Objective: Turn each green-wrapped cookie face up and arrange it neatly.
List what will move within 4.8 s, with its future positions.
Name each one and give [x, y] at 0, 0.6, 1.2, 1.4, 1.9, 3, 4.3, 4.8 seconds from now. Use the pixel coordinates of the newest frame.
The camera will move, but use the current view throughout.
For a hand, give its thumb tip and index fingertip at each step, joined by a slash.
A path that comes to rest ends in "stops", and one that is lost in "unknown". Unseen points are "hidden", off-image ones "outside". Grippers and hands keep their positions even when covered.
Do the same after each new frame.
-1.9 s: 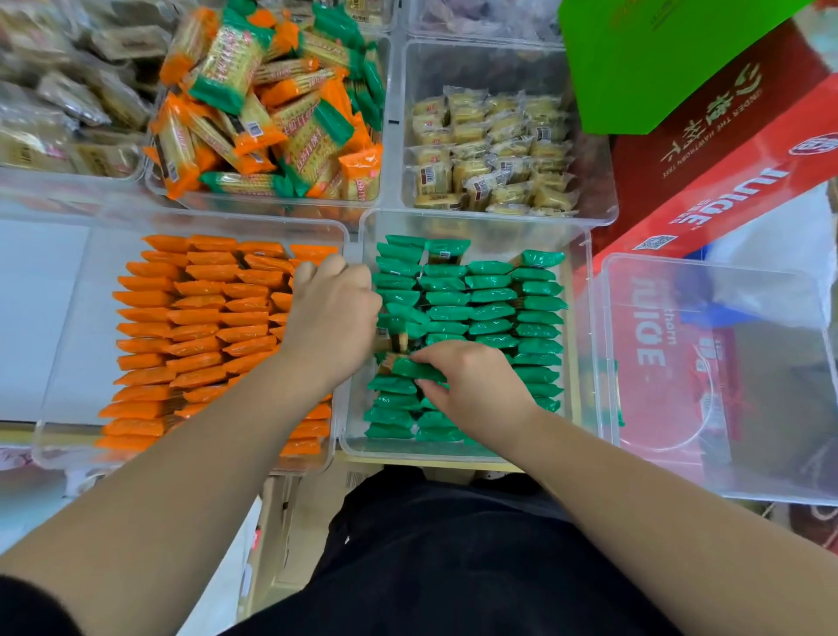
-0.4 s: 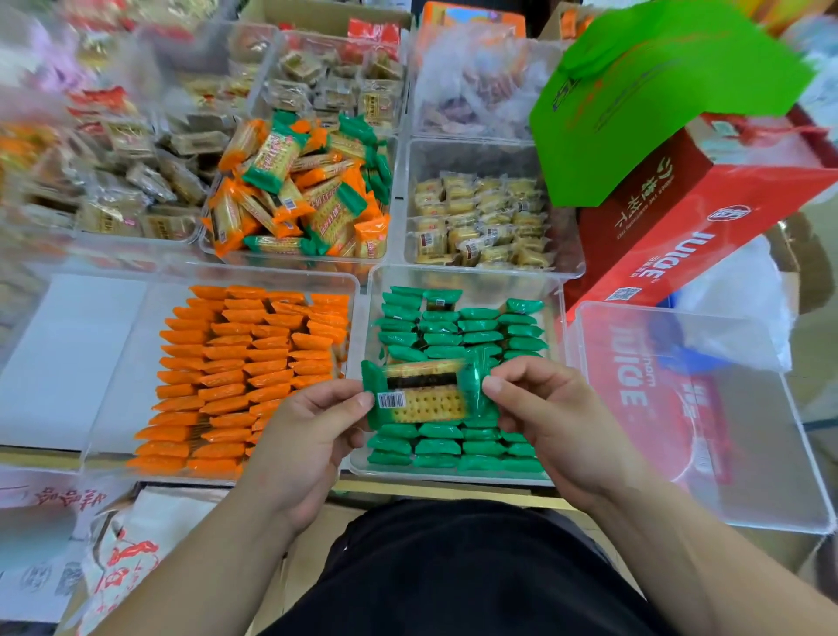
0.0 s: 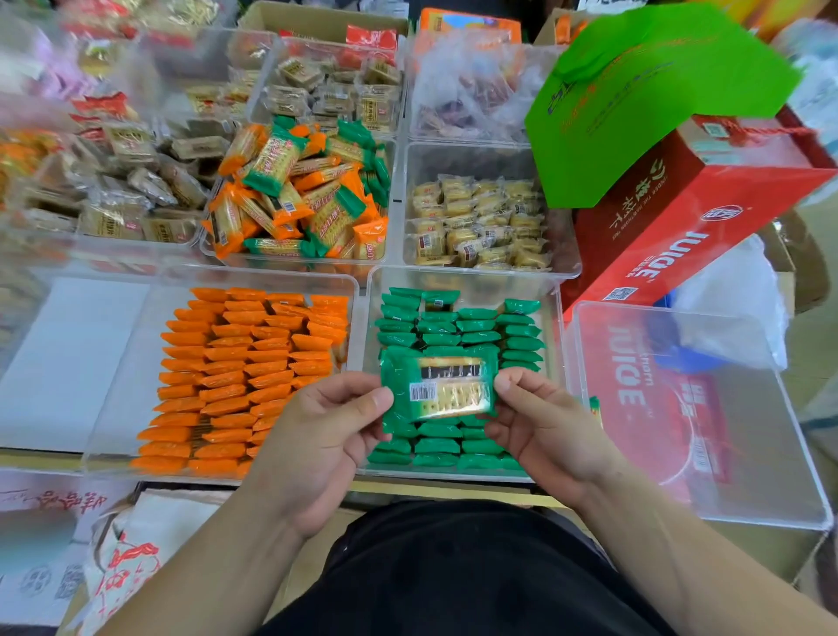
green-wrapped cookie: [439, 384] [429, 393] [429, 382] [436, 378] [451, 375] [398, 387] hidden hidden
green-wrapped cookie: hidden [403, 353] [403, 353] [403, 353] [408, 353] [331, 368] [450, 389] [444, 384]
left hand: [384, 405]/[388, 389] [366, 400]/[375, 400] [367, 388]/[380, 388] [384, 401]/[402, 382] [392, 370]/[388, 365] [310, 383]/[301, 385] [394, 402]/[402, 395] [386, 380]/[393, 360]
right hand: [488, 384]/[496, 385] [487, 391]/[480, 387] [489, 370]/[474, 370] [482, 365]/[477, 359] [477, 387]/[480, 361] [414, 392]/[402, 385] [503, 389]/[503, 380] [488, 385]/[495, 373]

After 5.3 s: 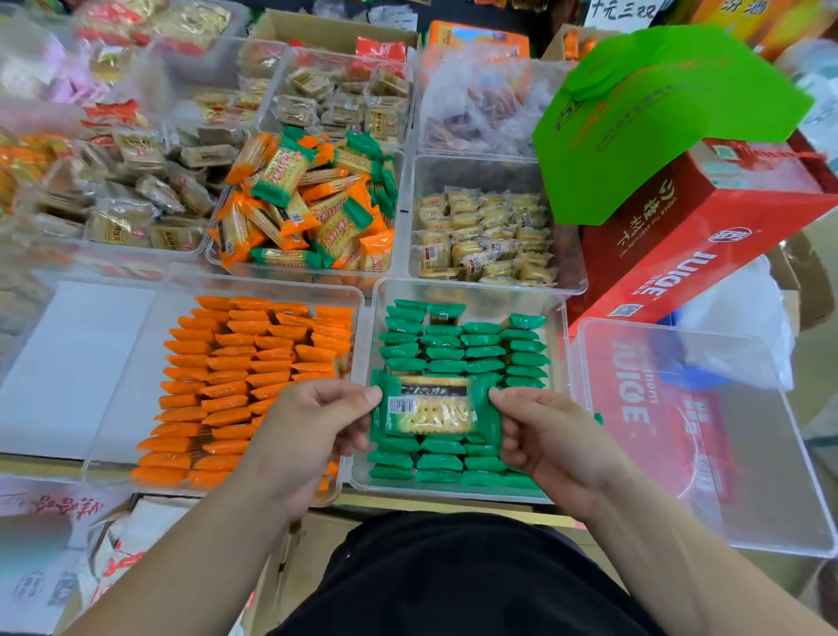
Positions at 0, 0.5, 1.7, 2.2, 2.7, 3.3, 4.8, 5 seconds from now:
green-wrapped cookie: [436, 405] [449, 396] [438, 366] [397, 385] hidden hidden hidden hidden
green-wrapped cookie: [405, 365] [405, 365] [403, 332] [344, 331] [380, 393] [444, 404] [418, 403] [430, 384]
left hand: [372, 395]/[380, 410] [390, 413]/[403, 409] [404, 330]/[389, 322] [316, 336]/[319, 332] [352, 411]/[350, 383] [404, 422]/[405, 411] [364, 389]/[367, 401] [372, 389]/[382, 385]
right hand: [486, 396]/[510, 417] [503, 378]/[488, 392] [448, 375]/[449, 351] [416, 386]/[402, 381] [434, 381]/[413, 387] [503, 395]/[516, 396] [472, 395]/[484, 420] [481, 373]/[467, 381]

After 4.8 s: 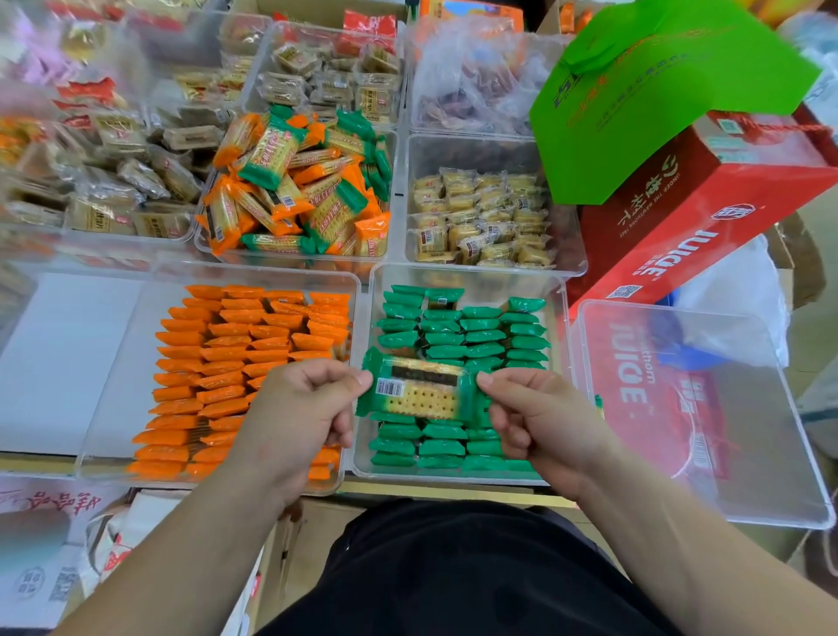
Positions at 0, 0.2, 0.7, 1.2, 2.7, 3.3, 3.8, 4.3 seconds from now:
green-wrapped cookie: [422, 389] [433, 370] [447, 344] [453, 358] hidden hidden [398, 359] [398, 359]
green-wrapped cookie: [398, 338] [398, 338] [398, 338] [413, 341] [400, 381] [496, 384] [627, 400] [646, 442]
left hand: [365, 377]/[370, 389] [374, 376]/[384, 372] [384, 341]/[379, 326] [404, 335]/[398, 330] [369, 376]/[373, 356] [460, 396]/[455, 381] [593, 412]/[589, 411] [611, 463]/[575, 410]
right hand: [476, 380]/[490, 405] [484, 357]/[470, 366] [461, 349]/[469, 323] [467, 372]/[468, 347] [450, 404]/[436, 356] [564, 399]/[545, 395] [676, 399]/[669, 390] [668, 419]/[657, 418]

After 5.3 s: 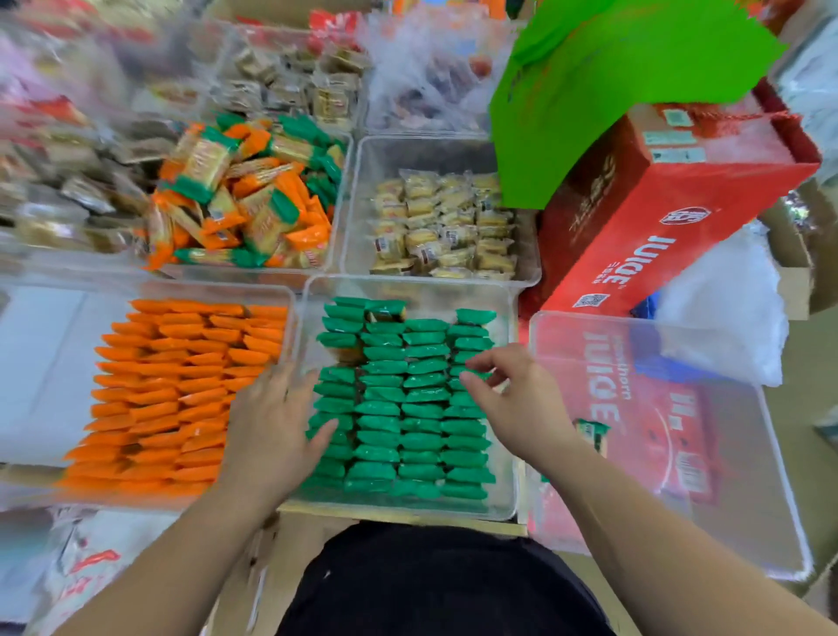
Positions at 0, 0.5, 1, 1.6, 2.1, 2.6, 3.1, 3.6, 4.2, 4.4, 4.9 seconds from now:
green-wrapped cookie: [338, 340] [337, 339] [337, 352] [321, 396] [314, 447] [300, 451] [288, 432] [299, 424] [349, 335] [338, 349] [334, 361]
left hand: [329, 426]/[312, 380] [297, 427]/[300, 375] [301, 427]/[301, 371] [261, 412]/[271, 409] [245, 478]/[258, 435] [237, 451]/[238, 416] [216, 418]/[217, 447] [230, 414]/[237, 425] [280, 398]/[288, 362] [281, 389]/[288, 362] [282, 388]/[292, 361]
right hand: [463, 376]/[465, 370] [334, 340]/[339, 321] [340, 349]/[342, 339] [340, 412]/[339, 411] [353, 441]/[379, 448] [336, 465]/[367, 454] [341, 457]/[340, 457] [359, 418]/[357, 427] [358, 340]/[366, 317] [342, 358]/[338, 336] [335, 342]/[339, 334]

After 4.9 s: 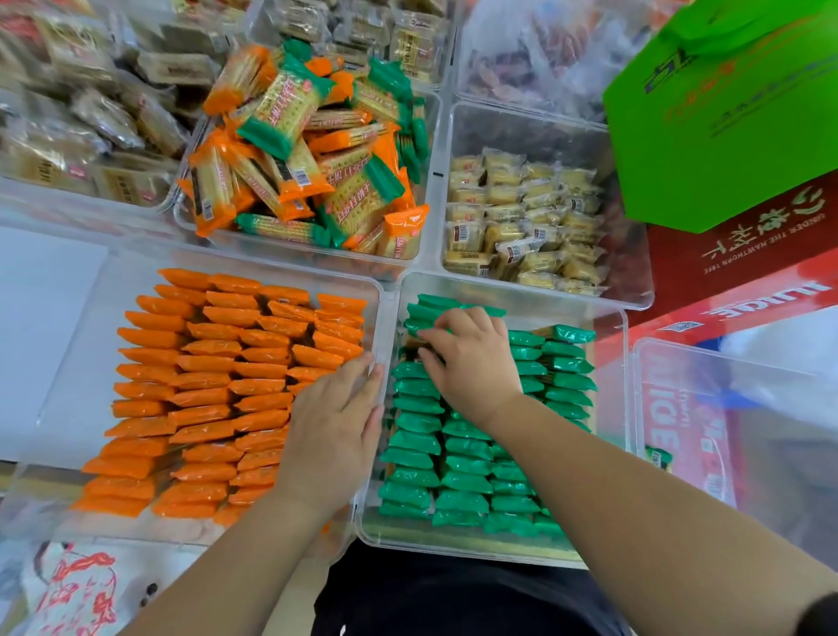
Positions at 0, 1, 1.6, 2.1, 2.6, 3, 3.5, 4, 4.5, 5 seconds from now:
green-wrapped cookie: [419, 341] [493, 415] [497, 486] [498, 482] [487, 504] [491, 437] [458, 333] [414, 356] stops
green-wrapped cookie: [423, 313] [423, 313] [423, 313] [423, 313] [423, 313] [423, 313] [423, 313] [423, 313] [424, 328] [486, 363]
left hand: [375, 406]/[377, 370] [413, 421]/[427, 399] [429, 517]/[445, 502] [387, 499]/[424, 485] [415, 490]/[425, 489] [414, 452]/[432, 446] [374, 397]/[372, 373] [379, 394]/[375, 366] [379, 393]/[375, 366] [405, 377]/[395, 354]
right hand: [424, 351]/[425, 341] [539, 447]/[549, 442] [555, 491]/[571, 517] [577, 503]/[571, 491] [551, 499]/[606, 551] [581, 415]/[544, 431] [475, 342]/[485, 317] [429, 366]/[413, 360] [427, 331]/[433, 320] [520, 372]/[536, 362]

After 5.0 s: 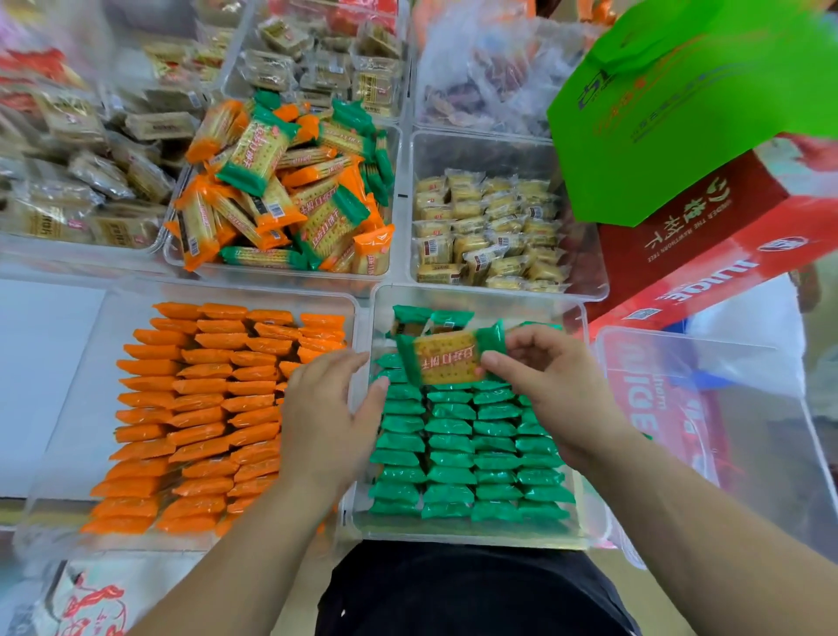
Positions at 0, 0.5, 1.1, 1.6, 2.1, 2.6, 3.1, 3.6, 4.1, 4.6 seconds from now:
green-wrapped cookie: [449, 357] [479, 446] [465, 482] [458, 442] [441, 426] [437, 328] [400, 344] stops
green-wrapped cookie: [412, 315] [412, 315] [412, 315] [412, 315] [412, 315] [412, 315] [412, 315] [406, 323] [455, 351] [519, 481]
left hand: [379, 377]/[370, 358] [429, 459]/[420, 435] [399, 485]/[401, 481] [373, 470]/[386, 448] [365, 430]/[376, 426] [367, 388]/[359, 353] [358, 384]/[352, 353] [366, 387]/[354, 349] [377, 378]/[391, 354] [442, 487]/[459, 504]
right hand: [477, 360]/[493, 352] [535, 475]/[544, 440] [525, 484]/[530, 466] [524, 462]/[512, 449] [509, 419]/[495, 425] [461, 341]/[463, 315] [405, 346]/[407, 337] [430, 319]/[428, 327] [498, 362]/[502, 369] [593, 489]/[604, 508]

